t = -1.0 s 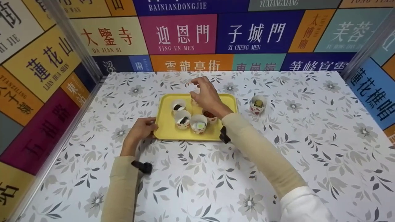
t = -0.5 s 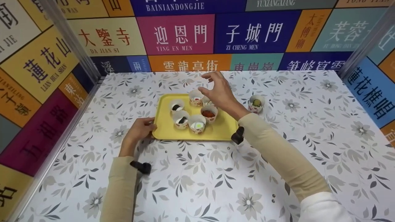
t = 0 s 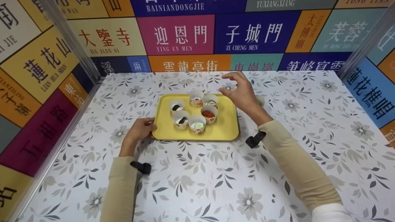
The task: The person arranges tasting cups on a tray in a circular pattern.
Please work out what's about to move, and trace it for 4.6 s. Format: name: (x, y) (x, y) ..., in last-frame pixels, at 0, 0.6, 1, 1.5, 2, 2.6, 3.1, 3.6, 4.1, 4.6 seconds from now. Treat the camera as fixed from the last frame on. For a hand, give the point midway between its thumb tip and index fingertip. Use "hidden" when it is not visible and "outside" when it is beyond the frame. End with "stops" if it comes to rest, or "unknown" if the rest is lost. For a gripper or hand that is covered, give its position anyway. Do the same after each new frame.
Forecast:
paper tasting cup with green food: (259, 102) (259, 102) (259, 102) (259, 102) (259, 102) (257, 103) (257, 103) (254, 103) (249, 102) (240, 97)
right hand: (224, 81) (251, 82) (255, 85) (258, 88) (258, 93) (258, 97) (258, 97) (256, 98) (251, 96) (240, 93)

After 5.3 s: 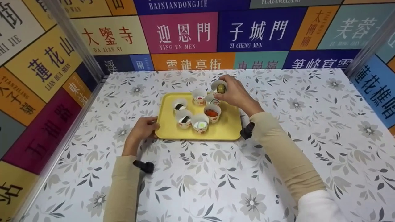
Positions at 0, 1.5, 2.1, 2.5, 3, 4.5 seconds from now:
paper tasting cup with green food: (219, 88) (186, 86) (185, 89) (184, 90) (184, 90) (189, 99)
right hand: (221, 84) (187, 83) (186, 85) (185, 86) (185, 86) (197, 83)

